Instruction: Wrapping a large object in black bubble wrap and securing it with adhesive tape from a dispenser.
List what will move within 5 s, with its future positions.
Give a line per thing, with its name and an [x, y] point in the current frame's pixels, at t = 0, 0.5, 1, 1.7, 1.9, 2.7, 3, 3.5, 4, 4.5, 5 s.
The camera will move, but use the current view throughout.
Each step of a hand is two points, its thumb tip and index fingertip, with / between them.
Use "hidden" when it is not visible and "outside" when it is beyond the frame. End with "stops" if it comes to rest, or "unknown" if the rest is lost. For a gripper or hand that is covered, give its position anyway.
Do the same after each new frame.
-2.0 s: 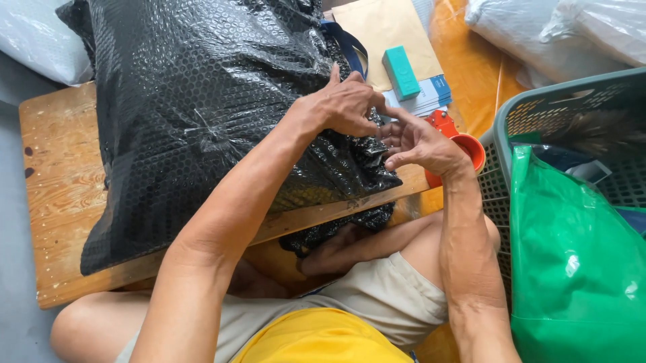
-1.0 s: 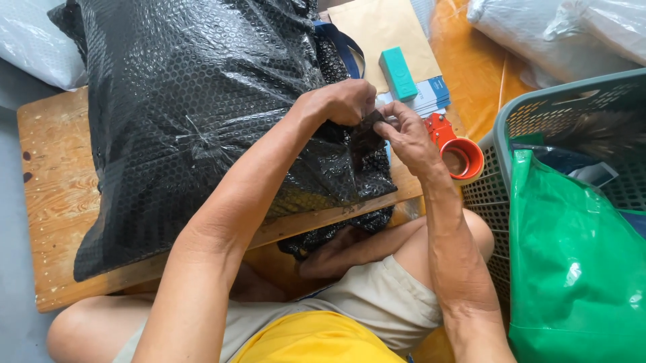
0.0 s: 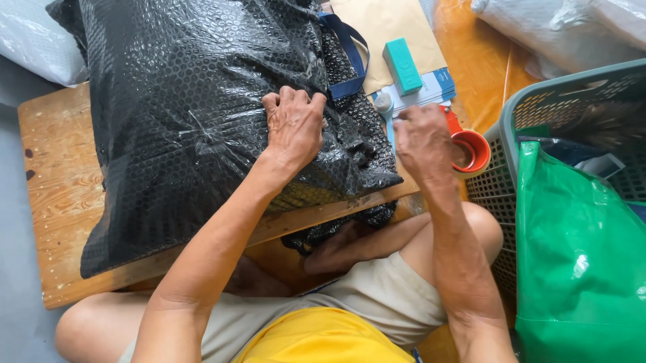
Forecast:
large black bubble-wrapped package: [212, 115] [218, 113] [212, 134] stops
red tape dispenser: [464, 147] [455, 141] [432, 223] [293, 287] [273, 294] [248, 304] [248, 309] [259, 313] [259, 310] [266, 310] [295, 327]
strip of clear adhesive tape: hidden hidden hidden hidden hidden hidden hidden [236, 272] [227, 272] [231, 281] [261, 302]
left hand: [319, 121]/[317, 110] [323, 118]/[318, 102] [332, 110]/[332, 87] [220, 257]/[260, 238] [214, 270]/[246, 249] [229, 269]/[232, 250] [228, 268]/[233, 249] [219, 266]/[218, 247] [222, 274]/[209, 257] [241, 286]/[223, 270] [278, 332]/[282, 322]
right hand: [397, 123]/[400, 122] [427, 154]/[453, 152] [447, 231]/[440, 221] [316, 296]/[313, 285] [297, 306]/[294, 293] [258, 320]/[266, 304] [259, 324]/[263, 308] [264, 329]/[271, 317] [253, 325]/[269, 323] [258, 321]/[269, 320] [292, 334]/[287, 321]

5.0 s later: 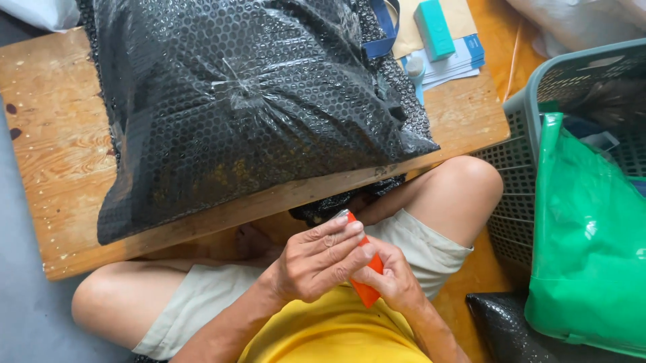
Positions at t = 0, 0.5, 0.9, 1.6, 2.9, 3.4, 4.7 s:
large black bubble-wrapped package: [242, 81] [242, 81] [242, 81] [242, 81] [231, 59] [231, 68] [240, 70]
red tape dispenser: [363, 262] [441, 178] [492, 103] [476, 108] stops
strip of clear adhesive tape: [341, 232] [375, 194] [407, 159] [410, 150] [402, 39] [397, 30] hidden
left hand: [360, 261]/[368, 249] [425, 278]/[424, 259] [357, 168]/[381, 133] [384, 196]/[389, 138] [358, 47]/[358, 23] [351, 55]/[352, 23] [435, 86]/[432, 74]
right hand: [356, 271]/[349, 261] [432, 191]/[441, 189] [471, 107]/[498, 109] [405, 158]/[408, 146] [396, 36]/[432, 0] [382, 43]/outside [395, 65]/outside

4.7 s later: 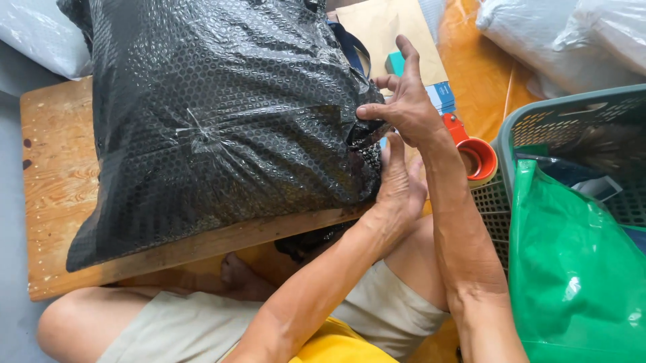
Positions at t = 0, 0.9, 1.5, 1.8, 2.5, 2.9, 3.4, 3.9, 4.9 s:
large black bubble-wrapped package: [222, 113] [210, 114] [209, 115] [205, 114] [199, 115] [203, 114] [205, 115] [204, 114] [210, 112]
strip of clear adhesive tape: hidden hidden [331, 41] [335, 38] [319, 94] [319, 98] [324, 102] [321, 112] [322, 107]
left hand: [389, 141]/[402, 122] [343, 116]/[367, 110] [380, 138]/[382, 140] [375, 137]/[383, 138] [371, 120]/[391, 141] [383, 142]/[388, 149] [379, 140]/[393, 146] [368, 131]/[387, 137] [361, 174]/[356, 149]
right hand: [361, 114]/[399, 36] [358, 91]/[424, 9] [331, 107]/[347, 25] [327, 105]/[350, 28] [325, 99]/[331, 80] [320, 104]/[326, 87] [317, 106]/[329, 85] [314, 114]/[379, 40] [322, 108]/[337, 56]

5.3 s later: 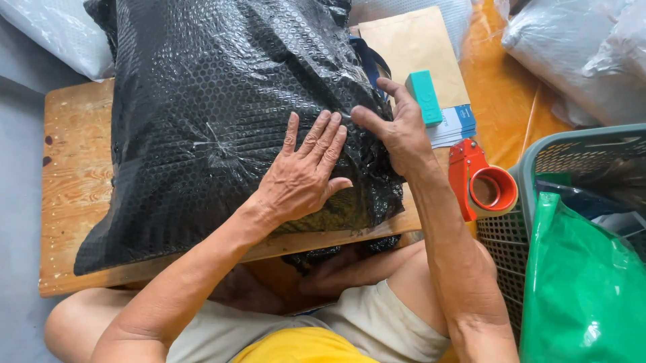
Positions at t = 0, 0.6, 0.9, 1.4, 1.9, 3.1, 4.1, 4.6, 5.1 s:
large black bubble-wrapped package: [237, 123] [238, 120] [241, 120] [245, 124] [249, 117] [239, 110] [210, 104] [199, 112] [179, 115]
left hand: [354, 180]/[347, 127] [347, 131]/[348, 69] [337, 107]/[318, 49] [328, 105]/[305, 53] [348, 128]/[322, 63] [369, 170]/[355, 128] [230, 118]/[220, 74] [135, 129]/[113, 97] [143, 176]/[122, 155]
right hand: [360, 109]/[380, 77] [358, 138]/[368, 86] [351, 115]/[360, 81] [338, 128]/[353, 86] [350, 141]/[364, 88] [362, 123]/[374, 112] [248, 80]/[283, 50] [237, 83]/[282, 58] [207, 84]/[231, 43]

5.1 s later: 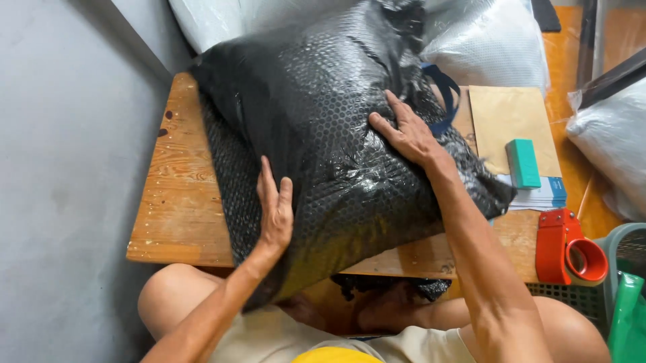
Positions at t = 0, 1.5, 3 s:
large black bubble-wrapped package: [333, 136] [336, 141] [339, 154]
left hand: [289, 178]/[267, 155] [273, 216]/[235, 159] [318, 225]/[318, 210]
right hand: [370, 119]/[387, 93] [387, 212]/[406, 158] [379, 217]/[391, 207]

